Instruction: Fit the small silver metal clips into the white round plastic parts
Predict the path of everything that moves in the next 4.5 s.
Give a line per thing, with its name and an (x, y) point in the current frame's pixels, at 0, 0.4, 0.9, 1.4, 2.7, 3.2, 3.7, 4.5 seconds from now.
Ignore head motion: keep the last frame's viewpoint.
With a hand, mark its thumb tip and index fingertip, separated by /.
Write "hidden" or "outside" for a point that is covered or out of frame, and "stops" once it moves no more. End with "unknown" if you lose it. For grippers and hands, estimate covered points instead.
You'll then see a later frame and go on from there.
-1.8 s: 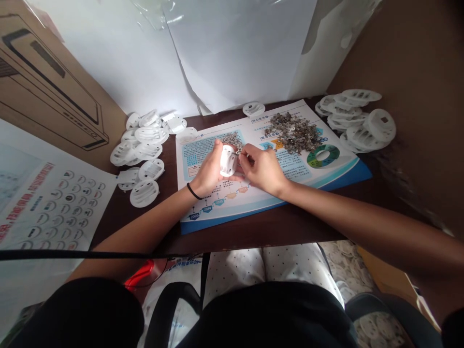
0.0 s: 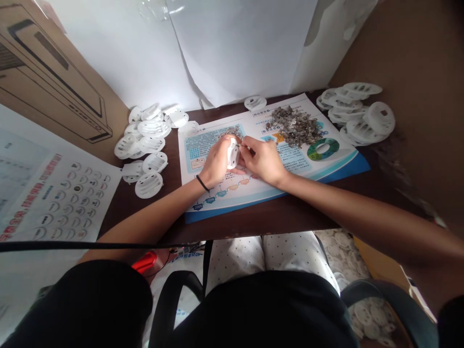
left hand: (229, 137)/(241, 141) (217, 130)/(241, 140) (221, 128)/(243, 143) (224, 131)/(246, 145) (232, 128)/(246, 146) (231, 130)/(246, 146) (217, 130)/(241, 147) (217, 129)/(238, 142)
right hand: (243, 147)/(239, 153) (245, 148)/(244, 154) (243, 152)/(242, 156) (244, 148)/(244, 155) (244, 158)/(240, 161) (241, 153)/(240, 156) (245, 148)/(243, 156) (240, 145)/(252, 152)

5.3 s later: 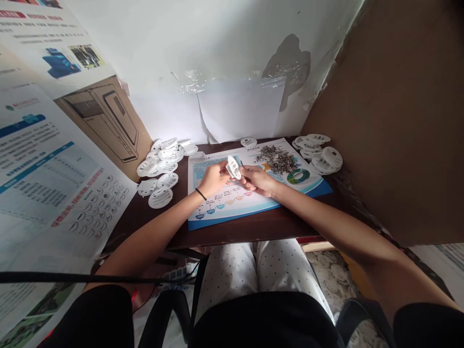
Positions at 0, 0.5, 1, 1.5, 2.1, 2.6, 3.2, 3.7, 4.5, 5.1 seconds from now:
white round plastic part: (233, 168) (234, 168) (222, 165) (226, 169) (226, 169) (227, 170) (226, 171) (227, 172) (228, 170) (222, 171)
small silver metal clip: hidden hidden (241, 165) (234, 171) (234, 173) (233, 175) (234, 175) (233, 176) (234, 174) hidden
left hand: (234, 174)/(236, 170) (236, 165)/(240, 154) (217, 155)/(226, 152) (221, 158)/(233, 158) (220, 157)/(231, 159) (221, 159)/(231, 162) (223, 160)/(231, 163) (222, 162)/(231, 163) (222, 156)/(232, 162) (216, 157)/(226, 159)
right hand: (236, 169)/(240, 176) (232, 168)/(235, 179) (242, 162)/(243, 167) (241, 173)/(235, 175) (240, 175)/(237, 181) (240, 176)/(233, 177) (239, 176)/(235, 181) (239, 177)/(236, 184) (240, 177)/(233, 175) (238, 180)/(231, 179)

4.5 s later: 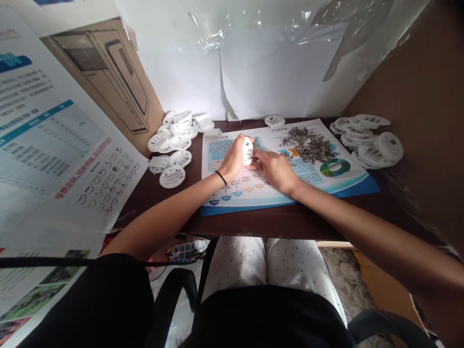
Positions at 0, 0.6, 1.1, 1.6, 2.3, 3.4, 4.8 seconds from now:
left hand: (243, 133)/(254, 141) (237, 133)/(248, 136) (240, 141)/(247, 145) (244, 138)/(252, 145) (231, 125)/(249, 132) (245, 132)/(259, 142) (249, 136)/(257, 146)
right hand: (261, 161)/(251, 157) (258, 164)/(249, 162) (259, 168)/(251, 169) (256, 161)/(249, 162) (270, 143)/(266, 146) (257, 160)/(253, 165) (261, 164)/(253, 157)

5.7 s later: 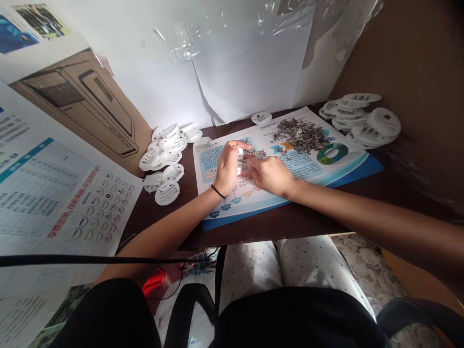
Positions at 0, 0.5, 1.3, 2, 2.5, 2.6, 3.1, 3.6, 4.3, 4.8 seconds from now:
white round plastic part: (240, 161) (239, 160) (241, 160) (238, 155) (237, 156) (233, 157) (234, 160) (237, 163) (240, 153) (248, 147)
small silver metal clip: (244, 161) (245, 160) (246, 160) (251, 155) (248, 155) (250, 155) (241, 163) hidden hidden hidden
left hand: (234, 142)/(244, 149) (231, 143)/(246, 146) (235, 144)/(246, 148) (231, 142)/(246, 140) (228, 141)/(245, 141) (222, 138)/(241, 142) (231, 145)/(244, 149) (242, 149)/(246, 152) (219, 134)/(239, 133) (234, 139)/(240, 140)
right hand: (249, 169)/(247, 162) (252, 164)/(248, 165) (251, 162)/(254, 171) (254, 152)/(256, 160) (252, 153)/(254, 158) (253, 152)/(254, 160) (246, 167)/(248, 175) (246, 168)/(248, 176) (251, 149)/(257, 160) (259, 146)/(265, 151)

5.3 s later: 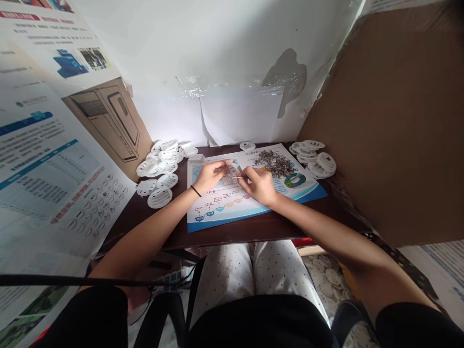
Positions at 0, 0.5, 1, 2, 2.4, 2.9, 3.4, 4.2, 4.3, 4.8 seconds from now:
left hand: (229, 168)/(233, 163) (230, 167)/(233, 161) (223, 165)/(231, 152) (223, 164)/(232, 152) (230, 173)/(232, 154) (221, 161)/(227, 156) (226, 163)/(231, 158) (212, 154)/(237, 169) (213, 154)/(238, 170) (231, 165)/(233, 165)
right hand: (240, 177)/(242, 180) (238, 180)/(240, 182) (236, 168)/(244, 176) (235, 168)/(241, 177) (236, 166)/(240, 179) (236, 161)/(240, 180) (234, 165)/(240, 182) (238, 168)/(235, 178) stops

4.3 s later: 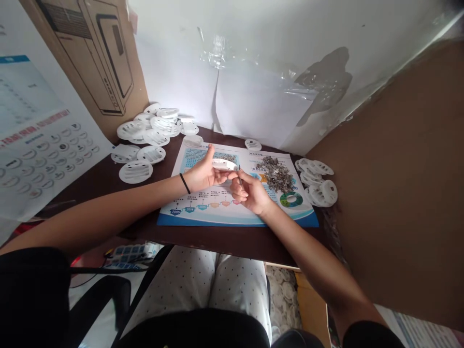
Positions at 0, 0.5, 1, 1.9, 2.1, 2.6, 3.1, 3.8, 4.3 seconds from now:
small silver metal clip: (239, 169) (244, 168) (238, 171) (226, 177) (224, 175) (223, 177) (224, 178) hidden hidden
left hand: (214, 141)/(235, 169) (229, 161)/(232, 162) (231, 163)/(230, 154) (218, 150)/(233, 150) (220, 152)/(231, 162) (224, 157)/(233, 167) (228, 158)/(234, 168) stops
right hand: (236, 167)/(230, 178) (236, 169)/(238, 178) (240, 167)/(240, 174) (227, 181)/(223, 185) (227, 181)/(222, 185) (225, 181)/(223, 189) stops

